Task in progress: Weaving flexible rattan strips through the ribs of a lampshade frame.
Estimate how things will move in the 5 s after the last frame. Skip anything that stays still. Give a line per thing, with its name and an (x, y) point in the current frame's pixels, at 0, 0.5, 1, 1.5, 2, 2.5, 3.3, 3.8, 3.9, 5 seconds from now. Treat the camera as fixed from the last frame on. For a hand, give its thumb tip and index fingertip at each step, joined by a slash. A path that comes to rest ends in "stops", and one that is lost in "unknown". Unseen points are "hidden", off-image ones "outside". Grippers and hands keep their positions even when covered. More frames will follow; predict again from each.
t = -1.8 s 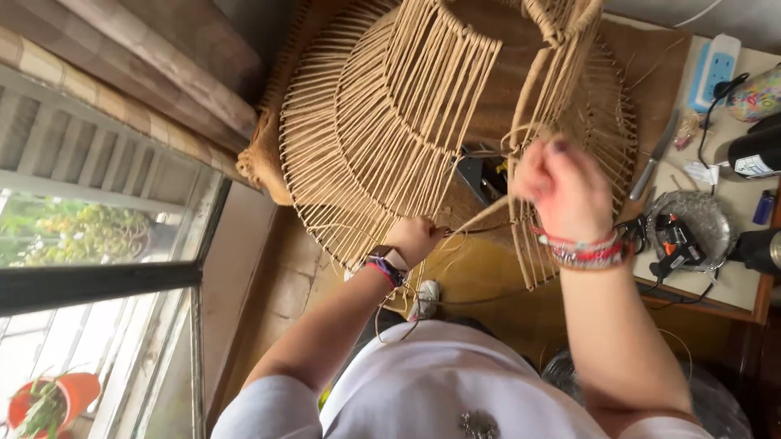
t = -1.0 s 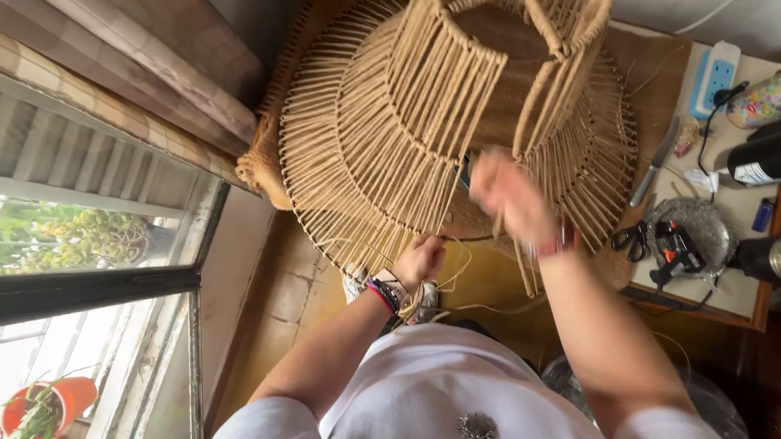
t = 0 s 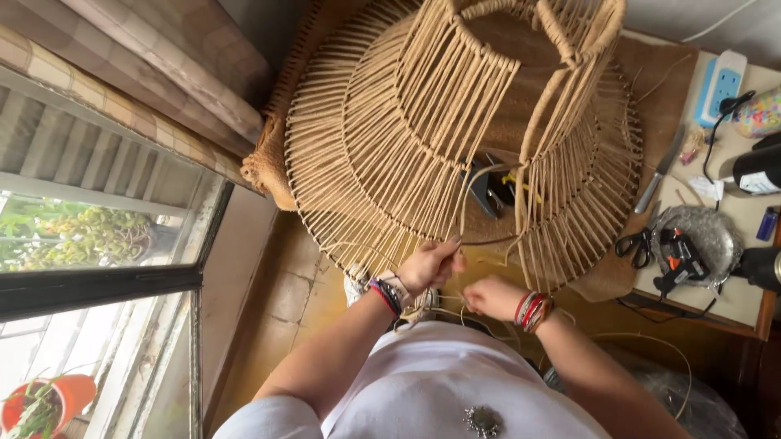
long tan rattan strip: (463, 232) (476, 202) (458, 240) (479, 242) (460, 239) (450, 270) (479, 201) (443, 239) (443, 239) (460, 245)
left hand: (459, 242)/(452, 264) (451, 243)/(455, 264) (454, 235)/(461, 256) (461, 258)/(443, 259) (473, 242)/(454, 267) (447, 244)/(461, 261) (453, 256)/(456, 241) (439, 248)/(445, 244) (439, 248)/(444, 244) (447, 259)/(455, 260)
right hand: (467, 293)/(469, 298) (481, 220)/(476, 210) (478, 238)/(468, 243) (505, 237)/(472, 212) (468, 284)/(462, 281) (469, 289)/(475, 301) (478, 223)/(459, 233) (474, 295)/(468, 287) (473, 295)/(466, 286) (477, 235)/(468, 231)

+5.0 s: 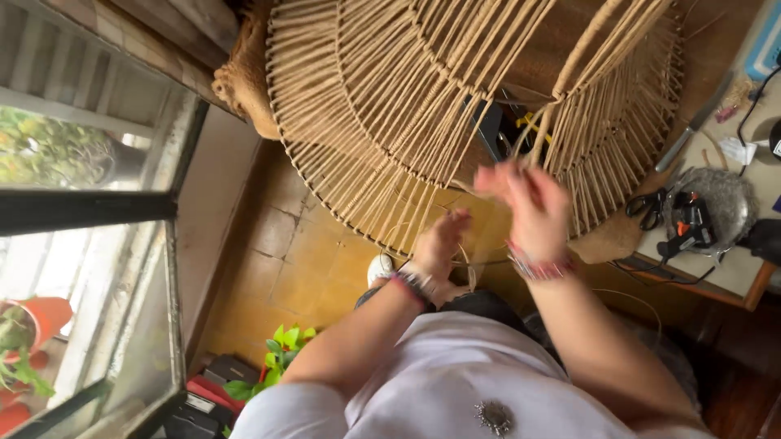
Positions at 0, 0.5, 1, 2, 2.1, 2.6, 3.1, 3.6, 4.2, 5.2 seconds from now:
long tan rattan strip: (473, 191) (457, 254) (472, 273) (474, 269) (465, 221) (489, 227) (465, 255) (430, 265) (461, 270) (500, 238)
left hand: (453, 206)/(462, 207) (440, 229)/(450, 249) (445, 261)/(424, 260) (441, 264)/(426, 265) (438, 261)/(431, 265) (442, 262)/(433, 264) (443, 271)/(436, 283) (444, 277)/(436, 293) (443, 281)/(433, 292) (447, 280)/(435, 281)
right hand: (500, 180)/(489, 174) (488, 313)/(481, 298) (509, 245)/(496, 247) (492, 244)/(470, 230) (476, 259)/(460, 256) (486, 277)/(468, 257) (459, 303)/(445, 287) (458, 319)/(450, 319) (459, 303)/(455, 297) (490, 295)/(470, 273)

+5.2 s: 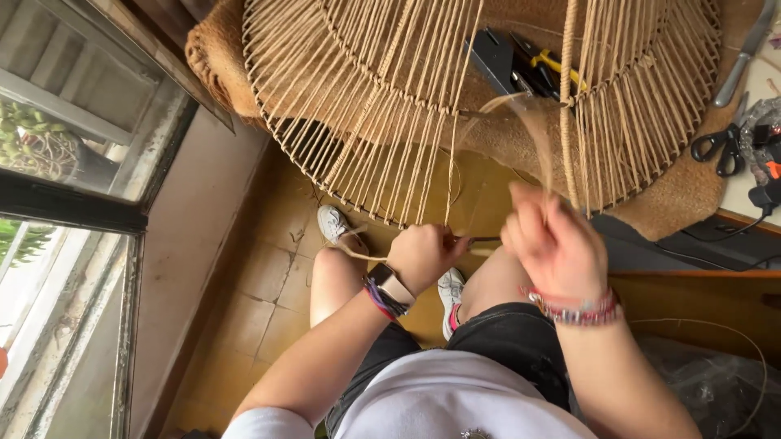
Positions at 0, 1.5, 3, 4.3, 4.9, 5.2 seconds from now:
long tan rattan strip: (537, 146) (410, 243) (423, 236) (462, 241) (446, 265) (483, 238)
left hand: (468, 239)/(451, 248) (414, 253)/(398, 251) (427, 241)/(430, 242) (447, 285)/(422, 286) (441, 289)/(453, 289) (445, 276)/(427, 283)
right hand: (536, 216)/(500, 194) (466, 225)/(457, 216) (461, 224)/(451, 224) (469, 303)/(454, 273) (466, 315)/(465, 315) (476, 287)/(457, 263)

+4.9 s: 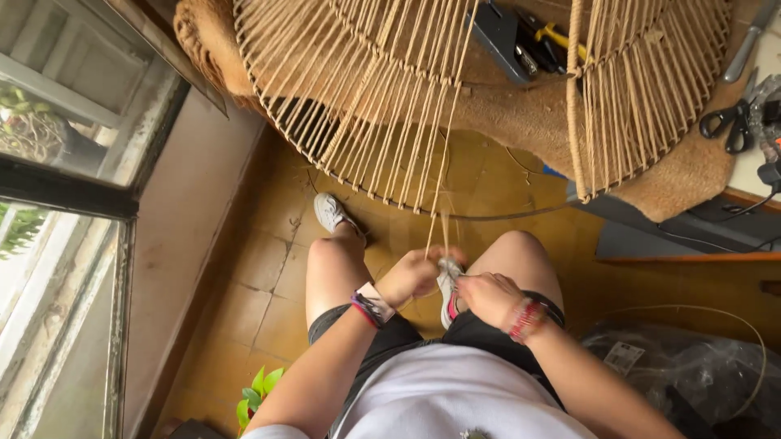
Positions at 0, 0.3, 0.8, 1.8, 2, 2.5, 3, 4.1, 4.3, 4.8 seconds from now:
long tan rattan strip: (444, 238) (482, 209) (445, 230) (432, 242) (437, 235) (438, 244) (462, 205) (439, 228) (434, 236) (432, 230)
left hand: (439, 262)/(452, 262) (443, 250)/(425, 258) (445, 250)/(431, 260) (447, 252)/(430, 273) (442, 252)/(425, 262) (453, 250)/(438, 274) (446, 260)/(428, 275) (444, 254)/(427, 263) (445, 256)/(428, 283) (422, 241)/(430, 254)
right hand: (465, 288)/(463, 288) (475, 258)/(456, 234) (481, 265)/(468, 262) (468, 274)/(459, 263) (467, 276)/(458, 276) (466, 289)/(463, 294) (468, 277)/(457, 275) (463, 286)/(454, 284) (463, 285)/(451, 264) (479, 244)/(466, 240)

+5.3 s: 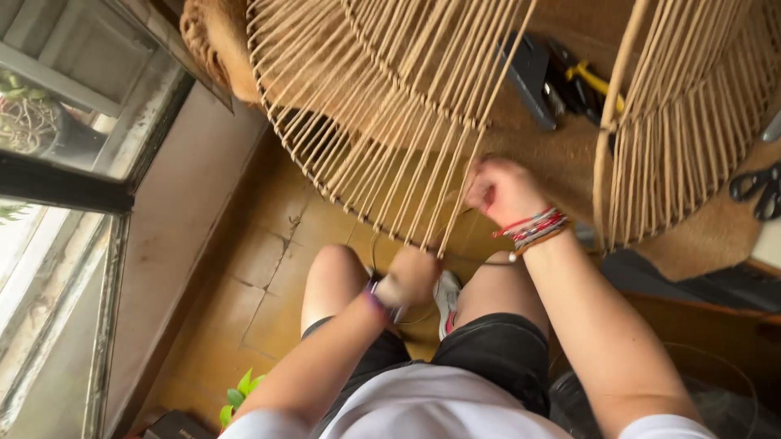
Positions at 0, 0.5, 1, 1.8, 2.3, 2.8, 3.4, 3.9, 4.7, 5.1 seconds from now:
long tan rattan strip: (454, 219) (496, 98) (529, 148) (559, 156) (469, 247) (464, 262) (493, 239) (539, 185) (526, 179) (507, 209)
left hand: (463, 263)/(448, 256) (510, 113)/(506, 89) (509, 162)/(502, 174) (464, 252)/(449, 233) (465, 245)/(456, 237) (482, 233)/(470, 246) (473, 232)/(462, 240) (475, 245)/(453, 238) (475, 227)/(453, 229) (464, 225)/(460, 234)
right hand: (469, 191)/(482, 196) (556, 60)/(542, 82) (594, 119)/(534, 137) (562, 205)/(526, 185) (509, 259)/(493, 265) (488, 310)/(474, 322) (520, 264)/(506, 274) (557, 183)/(535, 186) (535, 238)/(505, 224) (518, 256)/(503, 259)

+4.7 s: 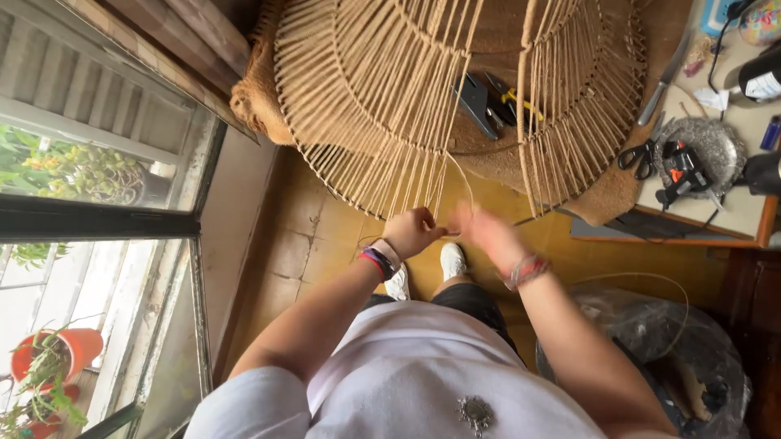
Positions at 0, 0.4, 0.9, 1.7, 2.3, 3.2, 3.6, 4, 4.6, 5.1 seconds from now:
long tan rattan strip: (467, 195) (461, 212) (457, 230) (444, 168) (498, 162) (480, 129) (469, 152) (451, 166) (473, 170) (451, 168)
left hand: (443, 226)/(432, 228) (438, 225)/(437, 229) (438, 234)/(431, 221) (450, 192)/(437, 183) (468, 103)/(468, 80) (463, 172)/(458, 186) (458, 169)/(444, 161) (463, 163)/(468, 191) (457, 168)/(471, 192) (445, 168)/(445, 178)
right hand: (475, 228)/(460, 220) (470, 237)/(463, 240) (474, 208)/(456, 198) (451, 153)/(442, 152) (467, 77)/(463, 84) (489, 48)/(478, 77) (472, 206)/(477, 218) (464, 247)/(473, 251) (490, 239)/(477, 251) (485, 223)/(475, 238)

